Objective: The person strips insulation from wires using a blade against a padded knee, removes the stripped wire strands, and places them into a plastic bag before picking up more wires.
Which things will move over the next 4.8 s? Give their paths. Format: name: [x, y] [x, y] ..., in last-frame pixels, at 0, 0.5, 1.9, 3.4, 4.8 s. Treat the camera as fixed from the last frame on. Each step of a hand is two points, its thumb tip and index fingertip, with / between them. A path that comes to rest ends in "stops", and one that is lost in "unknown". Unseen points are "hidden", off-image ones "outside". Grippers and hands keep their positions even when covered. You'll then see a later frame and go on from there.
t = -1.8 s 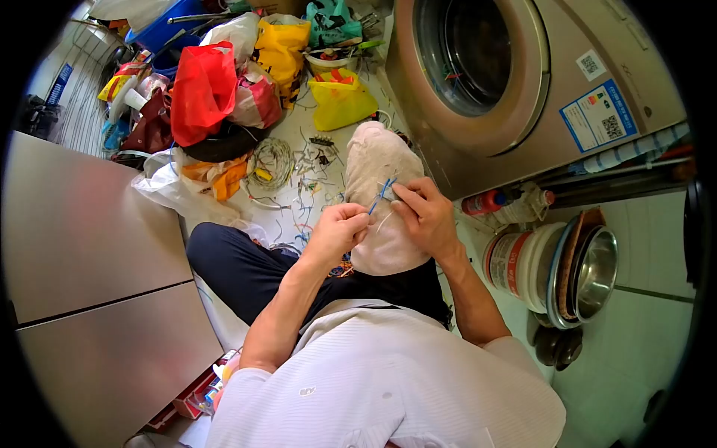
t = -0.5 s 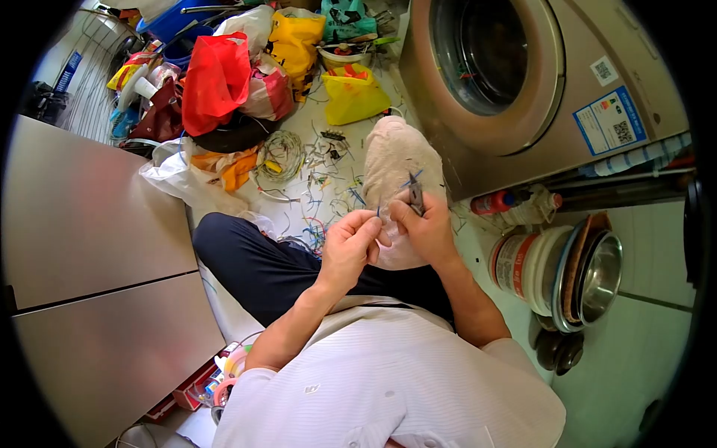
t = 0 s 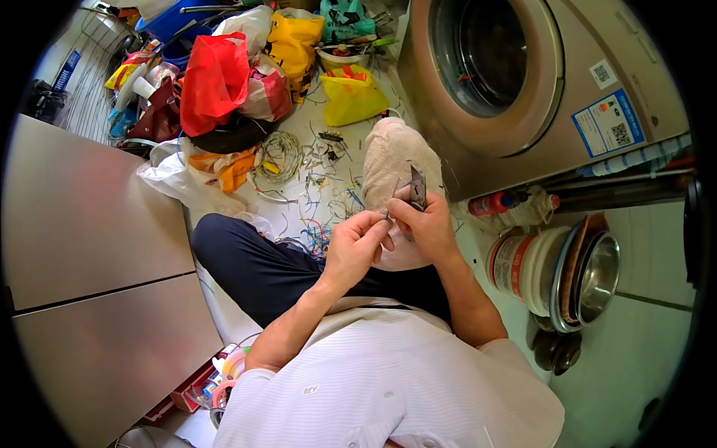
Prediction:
metal utility knife: [418, 189] [426, 190] [419, 190] [403, 201] [380, 208]
short blue wire: [388, 216] [388, 208] [382, 230] [375, 221] [250, 272]
left hand: [385, 223]/[391, 228] [383, 219]/[389, 225] [384, 221]/[388, 217] [375, 205]/[378, 209] [245, 265]/[245, 262]
right hand: [393, 203]/[394, 207] [402, 192]/[400, 198] [394, 198]/[393, 206] [388, 212]/[395, 217] [365, 219]/[368, 225]

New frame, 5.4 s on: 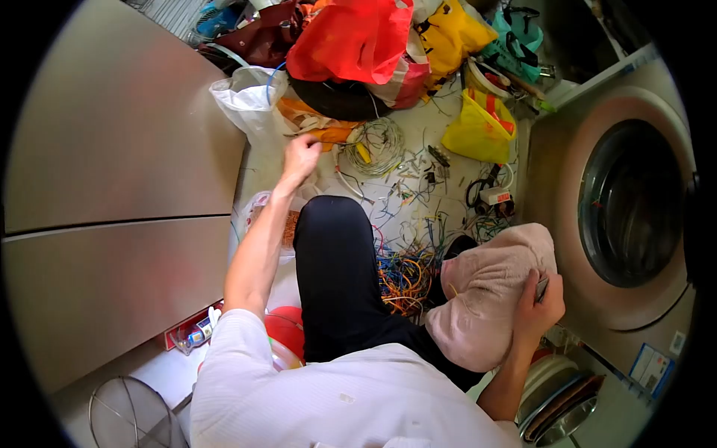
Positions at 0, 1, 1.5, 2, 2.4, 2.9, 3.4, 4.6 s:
metal utility knife: [541, 288] [542, 294] [542, 315] [541, 323] [565, 322] [555, 286] [511, 311] [506, 311]
long blue wire: hidden [382, 126] [542, 293] [530, 308] [516, 318] [516, 283] [521, 288] [524, 284]
left hand: [319, 143]/[318, 140] [379, 140]/[377, 141] [507, 308]/[512, 306] [495, 322]/[493, 318] [487, 327]/[484, 323] [477, 304]/[476, 311] [492, 301]/[489, 310] [489, 293]/[488, 303]
right hand: [536, 272]/[540, 272] [536, 272]/[539, 270] [524, 303]/[520, 297] [523, 309]/[519, 314] [560, 300]/[553, 302] [551, 284]/[556, 273] [504, 314]/[515, 303] [502, 315]/[510, 304]

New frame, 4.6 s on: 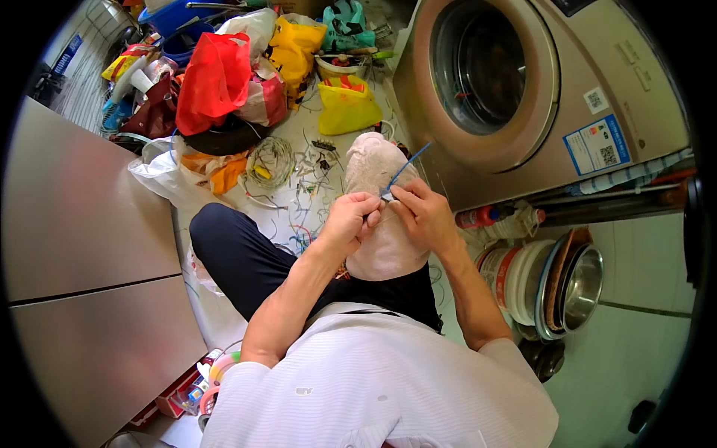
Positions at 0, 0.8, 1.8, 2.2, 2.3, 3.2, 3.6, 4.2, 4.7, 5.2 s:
metal utility knife: [395, 198] [400, 206] [410, 207] [431, 203] [418, 223] [437, 200] [446, 210] [404, 198] [409, 198] [413, 202]
long blue wire: [401, 171] [391, 191] [374, 216] [347, 209] [359, 203] [400, 202] [396, 186] [402, 178] [405, 182] [388, 211]
left hand: [376, 196]/[381, 204] [369, 225]/[366, 223] [340, 251]/[336, 252] [335, 224]/[342, 230] [355, 218]/[365, 219] [360, 222]/[360, 217] [378, 209]/[376, 212] [380, 205]/[377, 205] [379, 221]/[376, 221] [359, 253]/[359, 254]
right hand: [395, 204]/[394, 190] [397, 208]/[399, 192] [407, 210]/[409, 194] [417, 208]/[420, 195] [401, 228]/[406, 215] [432, 204]/[430, 194] [444, 217]/[446, 204] [404, 203]/[406, 189] [407, 203]/[410, 188] [409, 205]/[413, 190]

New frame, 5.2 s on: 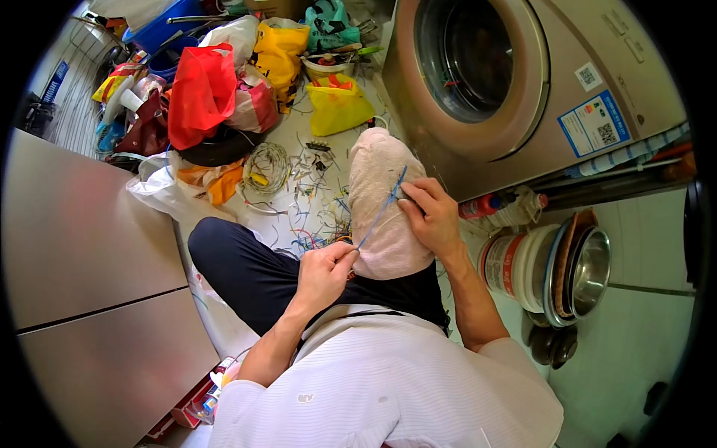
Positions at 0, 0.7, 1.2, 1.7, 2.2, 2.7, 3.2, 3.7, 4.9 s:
metal utility knife: [407, 198] [405, 200] [408, 197] [403, 197] [402, 198] [405, 200] [415, 198] [435, 208] [411, 203]
long blue wire: [382, 209] [379, 218] [383, 211] [386, 193] [390, 190] [388, 197] [376, 220] [381, 204] [387, 204]
left hand: [356, 255]/[356, 255] [351, 260]/[345, 273] [362, 255]/[354, 245] [372, 219]/[366, 219] [375, 217]/[377, 223] [370, 232]/[363, 244] [353, 248]/[353, 250] [364, 233]/[360, 236] [361, 234]/[360, 238]
right hand: [403, 202]/[406, 186] [405, 209]/[405, 193] [405, 203]/[407, 187] [402, 205]/[405, 188] [401, 203]/[403, 187] [403, 207]/[404, 189] [411, 201]/[414, 185] [420, 213]/[424, 192] [405, 213]/[413, 195]

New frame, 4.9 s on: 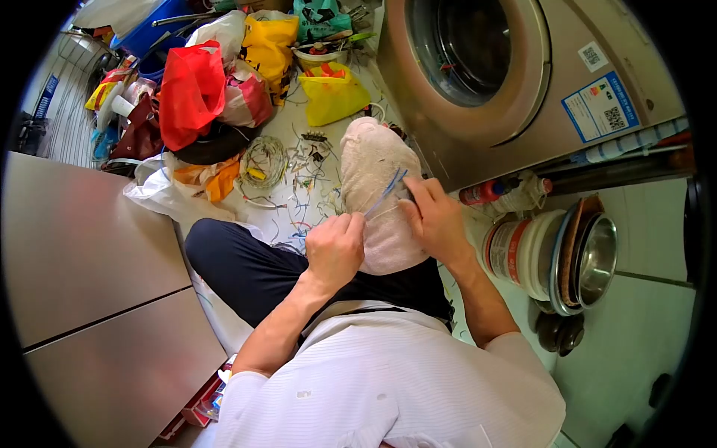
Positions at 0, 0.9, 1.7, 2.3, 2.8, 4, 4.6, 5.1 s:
metal utility knife: [408, 194] [399, 197] [423, 200] [403, 198] [395, 198] [402, 189] [394, 200] [372, 209]
long blue wire: [382, 196] [380, 199] [372, 216] [388, 178] [382, 179] [372, 213] [362, 211] [348, 233]
left hand: [356, 228]/[355, 233] [364, 226]/[367, 230] [344, 252]/[343, 254] [376, 195]/[382, 205] [367, 208]/[371, 217] [365, 227]/[374, 234] [353, 220]/[363, 227] [349, 217]/[358, 220]
right hand: [402, 205]/[410, 185] [398, 204]/[401, 188] [415, 197]/[419, 185] [399, 203]/[402, 188] [390, 201]/[394, 189] [381, 195]/[385, 206] [377, 204]/[388, 211] [361, 214]/[372, 218]

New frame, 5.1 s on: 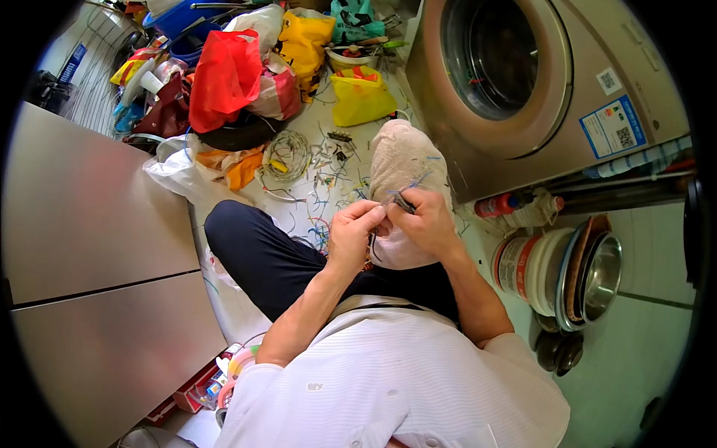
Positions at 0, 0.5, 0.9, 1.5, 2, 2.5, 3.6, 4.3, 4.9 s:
metal utility knife: [403, 203] [412, 208] [412, 192] [410, 189] [446, 172] [532, 192] [444, 199] [465, 191] [461, 186]
long blue wire: [378, 224] [374, 224] [380, 218] [382, 208] [364, 190] [268, 184] [244, 244] hidden hidden
blue insulation strip: hidden hidden hidden hidden [406, 171] [497, 178] [432, 186] [455, 180] [452, 176]
left hand: [380, 209]/[388, 212] [350, 186]/[357, 187] [368, 196]/[372, 186] [374, 198]/[380, 200] [321, 180]/[327, 181] [221, 181]/[223, 179] [261, 244]/[256, 241] [299, 180]/[300, 181] [304, 173]/[302, 175]
right hand: [392, 206]/[402, 212] [393, 209]/[401, 214] [390, 193]/[392, 193] [398, 189]/[403, 193] [439, 155]/[431, 166] [533, 170]/[533, 186] [435, 192]/[437, 191] [455, 185]/[456, 187] [449, 183]/[452, 184]

